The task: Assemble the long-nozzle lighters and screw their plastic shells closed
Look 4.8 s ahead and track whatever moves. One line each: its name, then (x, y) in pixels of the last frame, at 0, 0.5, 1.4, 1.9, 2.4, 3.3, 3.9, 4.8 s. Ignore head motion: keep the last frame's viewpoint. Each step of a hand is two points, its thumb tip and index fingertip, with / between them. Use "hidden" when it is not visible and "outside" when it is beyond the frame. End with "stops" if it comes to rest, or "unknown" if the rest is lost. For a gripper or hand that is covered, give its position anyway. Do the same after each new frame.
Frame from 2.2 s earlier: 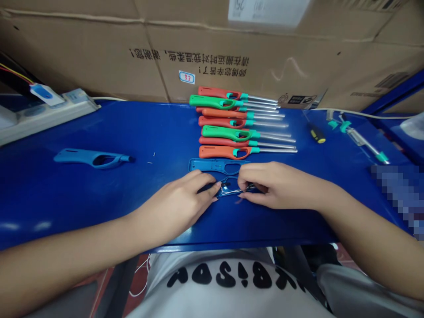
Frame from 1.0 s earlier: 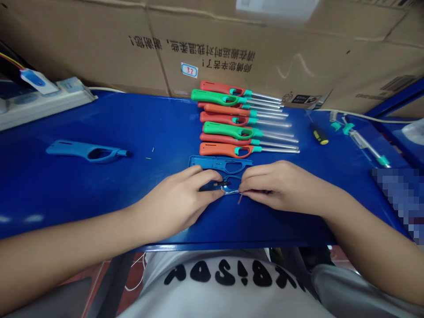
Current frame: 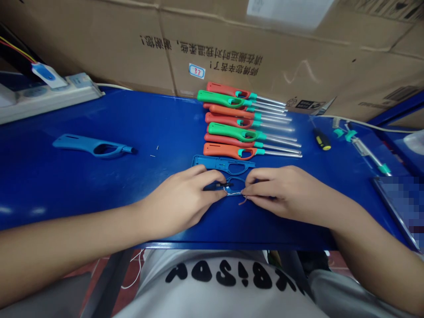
teal plastic trigger: (339, 133) (339, 133) (339, 133) (341, 131) (348, 122) (266, 172) (265, 170) (233, 188)
left hand: (214, 196)/(229, 195) (216, 196)/(229, 196) (216, 196)/(230, 193) (216, 197)/(233, 192) (214, 195)/(228, 186) (215, 196)/(225, 183) (215, 197)/(228, 184) (218, 197)/(228, 188)
right hand: (251, 196)/(247, 201) (252, 195)/(249, 201) (279, 160)/(267, 159) (345, 130)/(343, 129) (341, 124)/(341, 126) (269, 174)/(275, 178) (272, 175)/(277, 178) (249, 191)/(248, 194)

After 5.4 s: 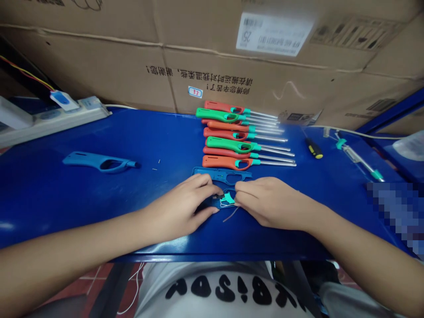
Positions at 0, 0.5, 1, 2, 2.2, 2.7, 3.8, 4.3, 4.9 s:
blue lighter body with metal nozzle: (224, 200) (223, 199) (224, 200) (234, 197) (236, 196) (234, 198) (223, 198) (223, 201) (228, 200)
clear gas tank with valve: (350, 154) (350, 154) (350, 154) (351, 150) (351, 150) hidden (216, 181) (216, 185) (220, 190)
left hand: (215, 208)/(225, 198) (216, 208)/(223, 198) (216, 207)/(227, 191) (208, 204)/(232, 196) (210, 203)/(232, 193) (219, 206)/(231, 184) (217, 188)/(222, 193) (216, 189)/(225, 190) (220, 193)/(226, 192)
right hand: (242, 202)/(242, 206) (243, 201)/(241, 206) (244, 203)/(240, 206) (342, 148)/(348, 148) (339, 150)/(346, 151) unknown

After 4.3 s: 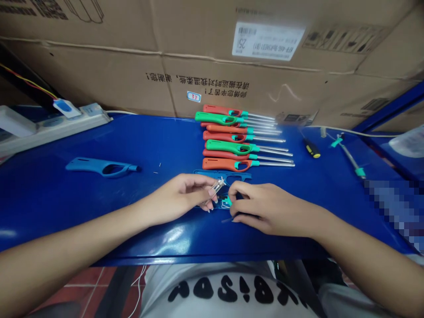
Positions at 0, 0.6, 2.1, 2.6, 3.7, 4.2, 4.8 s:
clear gas tank with valve: (216, 187) (221, 192) (223, 192) (223, 191) (222, 193) stops
right hand: (239, 217)/(235, 218) (231, 192)/(234, 196) (232, 189)/(235, 194) (231, 189)/(235, 193) (230, 189)/(235, 195) (230, 192)/(234, 195) (228, 194)/(231, 199)

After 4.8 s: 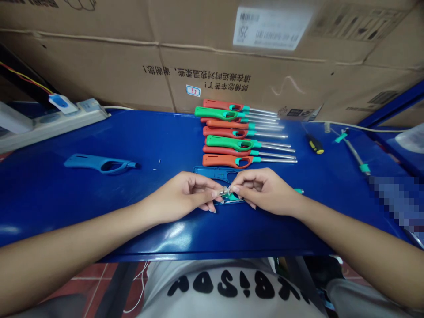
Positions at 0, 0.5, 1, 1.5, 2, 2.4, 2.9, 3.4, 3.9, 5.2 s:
clear gas tank with valve: (223, 192) (221, 189) (221, 188) (223, 187) (222, 187) (219, 193) (214, 200) (211, 202) (214, 200) (216, 199)
left hand: (220, 195)/(228, 195) (222, 192)/(224, 194) (221, 191)/(226, 191) (222, 190)/(227, 191) (223, 190)/(227, 189) (220, 194)/(219, 194) (212, 201)/(214, 200) (211, 208)/(214, 203) (209, 206)/(213, 204) (210, 203)/(215, 202)
right hand: (229, 190)/(232, 196) (231, 186)/(231, 191) (230, 187)/(234, 190) (230, 185)/(232, 187) (230, 185)/(234, 189) (235, 177)/(233, 178) (237, 173)/(235, 175) (236, 180)/(230, 178) (238, 209)/(221, 201) (237, 201)/(231, 187)

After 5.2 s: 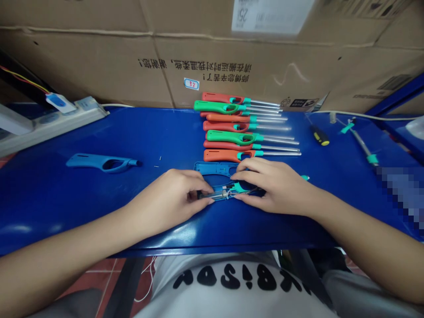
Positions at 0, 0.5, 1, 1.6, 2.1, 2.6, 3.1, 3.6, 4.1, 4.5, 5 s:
blue lighter body with metal nozzle: (229, 191) (231, 191) (227, 192) (227, 193) (228, 192) (229, 192) (229, 192) (234, 191) (236, 190) (238, 189) (239, 187)
left hand: (212, 199)/(217, 197) (213, 199)/(220, 199) (214, 198)/(217, 199) (214, 198)/(215, 198) (213, 196)/(217, 198) (216, 197)/(214, 198) (215, 200)/(216, 194) (220, 204)/(238, 197) (218, 203)/(237, 196) (213, 204)/(235, 195) (210, 202)/(236, 196)
right hand: (239, 196)/(233, 182) (238, 196)/(234, 184) (240, 202)/(230, 197) (240, 204)/(226, 199) (240, 203)/(225, 196) (240, 204)/(226, 198) (245, 198)/(246, 195) (247, 195)/(244, 197) (253, 191)/(247, 195) (260, 189)/(252, 194) (267, 187)/(258, 191)

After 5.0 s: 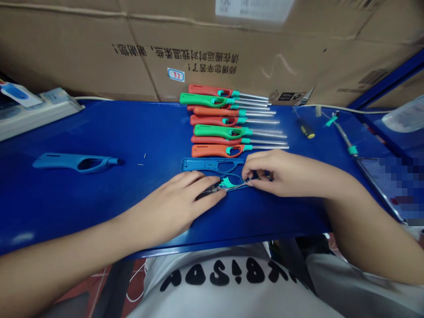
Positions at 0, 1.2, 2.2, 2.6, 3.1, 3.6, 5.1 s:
blue lighter body with metal nozzle: (227, 183) (228, 184) (226, 184) (223, 188) (223, 188) (223, 188) (218, 189)
blue shell cover half: (211, 164) (211, 164) (211, 164) (216, 166) (216, 170) (218, 175) (216, 183)
left hand: (198, 200)/(225, 191) (202, 199)/(229, 190) (206, 198)/(214, 185) (204, 192)/(214, 176) (200, 182)/(208, 167) (202, 187)/(209, 170) (204, 197)/(207, 184)
right hand: (256, 181)/(247, 185) (237, 185)/(239, 188) (244, 175)/(233, 175) (234, 171)/(232, 171) (233, 166)/(230, 159) (235, 163)/(228, 164) (229, 193)/(220, 177)

